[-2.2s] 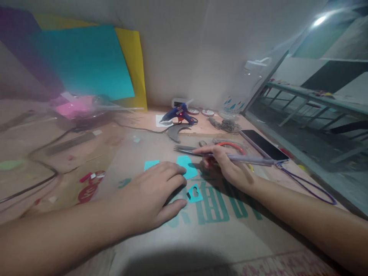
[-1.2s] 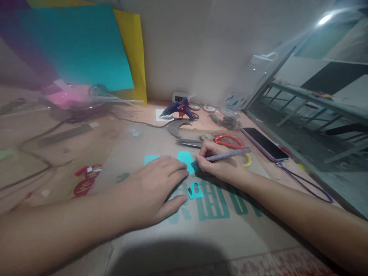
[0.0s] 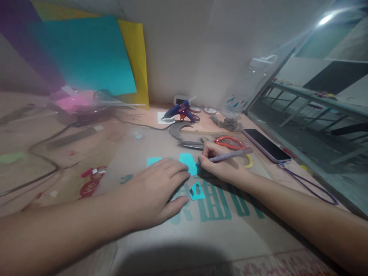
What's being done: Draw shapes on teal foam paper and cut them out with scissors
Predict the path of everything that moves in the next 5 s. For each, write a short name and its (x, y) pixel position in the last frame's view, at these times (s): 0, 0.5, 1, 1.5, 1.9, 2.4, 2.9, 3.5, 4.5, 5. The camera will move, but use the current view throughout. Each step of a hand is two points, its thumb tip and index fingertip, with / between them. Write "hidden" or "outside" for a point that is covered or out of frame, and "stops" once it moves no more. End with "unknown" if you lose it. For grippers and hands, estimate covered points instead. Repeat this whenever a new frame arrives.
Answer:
purple pen: (228, 156) (228, 157) (227, 158) (246, 142) (216, 141) (230, 149) (235, 179) (220, 207) (225, 209) (206, 197)
small teal foam piece: (188, 163) (188, 163) (188, 163) (188, 163) (191, 166) (187, 180) (178, 192) (185, 190) (175, 175) (174, 175)
teal foam scrap with cut-out hole: (197, 192) (197, 192) (197, 192) (197, 192) (197, 192) (197, 192) (197, 192) (197, 195) (231, 204) (253, 209)
small metal ring: (205, 140) (205, 140) (205, 140) (205, 140) (203, 140) (204, 151) (204, 168) (208, 161) stops
left hand: (187, 198)/(189, 177) (187, 199)/(189, 179) (187, 197)/(190, 179) (179, 168)/(176, 169) (186, 172)/(190, 164) (180, 187)/(187, 175) (175, 197)/(178, 182) (165, 192)/(180, 191) (178, 159)/(173, 167) (180, 160)/(175, 167)
right hand: (200, 158)/(208, 160) (198, 160)/(207, 162) (197, 165)/(206, 166) (217, 132)/(213, 136) (203, 137)/(202, 138) (210, 141)/(210, 141) (205, 163)/(207, 162) (203, 225)/(198, 197) (201, 213)/(198, 197) (191, 181)/(189, 189)

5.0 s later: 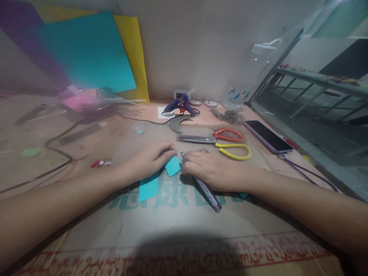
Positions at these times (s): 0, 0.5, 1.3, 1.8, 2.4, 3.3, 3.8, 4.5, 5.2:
purple pen: (202, 185) (223, 174) (222, 165) (208, 189) (206, 186) (209, 181) (212, 180) (237, 153) (218, 163)
small teal foam piece: (173, 166) (173, 166) (183, 169) (178, 168) (180, 167) (182, 168) (183, 168) (186, 167) (188, 167)
left hand: (178, 151)/(174, 158) (178, 152)/(175, 159) (185, 175)/(186, 161) (181, 173)/(186, 164) (180, 172)/(185, 163) (180, 171)/(185, 161) (180, 171)/(185, 161) (180, 170)/(183, 160) (182, 170)/(184, 171)
right hand: (189, 171)/(187, 178) (208, 166)/(209, 166) (200, 161)/(204, 158) (193, 174)/(185, 179) (195, 171)/(191, 177) (197, 168)/(193, 174) (200, 164)/(197, 170) (204, 141)/(193, 156) (201, 151)/(201, 151)

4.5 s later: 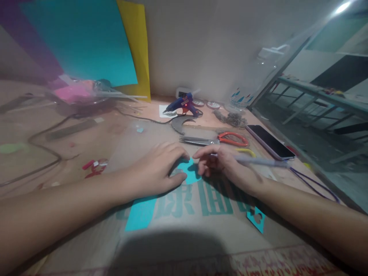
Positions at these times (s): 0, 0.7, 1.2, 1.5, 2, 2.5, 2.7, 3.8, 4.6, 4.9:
purple pen: (250, 160) (223, 168) (209, 182) (211, 185) (219, 188) (211, 181) (220, 188) (232, 164) (232, 160) (230, 158)
left hand: (183, 174)/(186, 163) (186, 175)/(188, 175) (186, 176)/(187, 180) (186, 177)/(187, 180) (187, 176)/(186, 180) (188, 175)/(187, 179) (187, 175)/(187, 179) (184, 174)/(186, 176) stops
right hand: (215, 145)/(199, 160) (206, 154)/(205, 154) (204, 164)/(191, 169) (204, 165)/(192, 169) (202, 167)/(193, 172) (204, 165)/(194, 169) (203, 169)/(196, 174) (199, 161)/(202, 159) (199, 162)/(209, 162) (198, 161)/(209, 165)

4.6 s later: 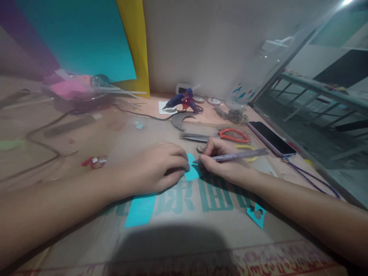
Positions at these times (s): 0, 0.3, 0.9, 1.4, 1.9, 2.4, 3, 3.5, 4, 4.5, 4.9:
purple pen: (233, 156) (231, 155) (230, 155) (232, 154) (234, 155) (235, 156) (233, 159) (242, 152) (232, 159) (231, 159) (244, 150)
left hand: (182, 171)/(189, 173) (182, 171)/(188, 173) (183, 170)/(188, 172) (184, 170)/(186, 172) (184, 171)/(185, 173) (184, 170)/(186, 172) (183, 170)/(185, 172) (185, 170)/(185, 173) (184, 169)/(184, 173) (184, 169)/(184, 172) (178, 154)/(180, 155)
right hand: (200, 159)/(210, 159) (198, 158)/(210, 161) (197, 159)/(208, 162) (199, 158)/(210, 160) (202, 159)/(212, 161) (201, 161)/(212, 163) (200, 166)/(211, 167) (205, 152)/(216, 155) (199, 166)/(211, 166) (199, 168)/(210, 168) (211, 141)/(215, 141)

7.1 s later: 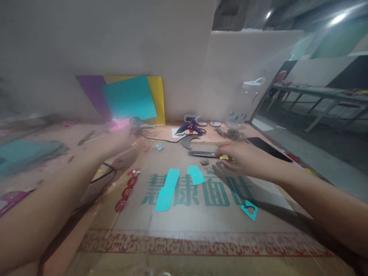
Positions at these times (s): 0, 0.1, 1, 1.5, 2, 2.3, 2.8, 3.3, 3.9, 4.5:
right hand: (220, 160)/(217, 160) (216, 160)/(212, 157) (207, 163)/(204, 164) (208, 163)/(204, 164) (208, 164)/(204, 163) (208, 166)/(204, 166) (211, 168)/(202, 168) (220, 154)/(214, 151) (223, 159)/(215, 155) (224, 161)/(219, 153)

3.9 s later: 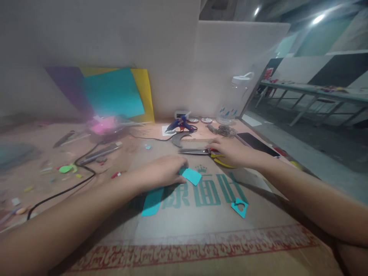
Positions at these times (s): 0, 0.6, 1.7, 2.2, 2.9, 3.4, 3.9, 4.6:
small teal foam piece: (191, 176) (188, 175) (168, 103) (186, 129) (182, 132) (174, 119) (181, 130) (181, 132)
red and yellow handled scissors: (209, 153) (210, 153) (214, 147) (208, 161) (210, 158) (209, 159) (208, 165) (208, 167)
left hand: (184, 182)/(185, 171) (184, 182)/(185, 170) (162, 116)/(159, 134) (183, 141)/(184, 154) (179, 135)/(178, 140) (175, 125)/(172, 132) (180, 137)/(172, 144) (176, 135)/(171, 148)
right hand: (214, 156)/(206, 152) (215, 158)/(210, 150) (209, 157)/(203, 153) (207, 170)/(198, 168) (209, 171)/(198, 164) (211, 174)/(198, 165) (206, 179)/(196, 170) (206, 183)/(198, 172)

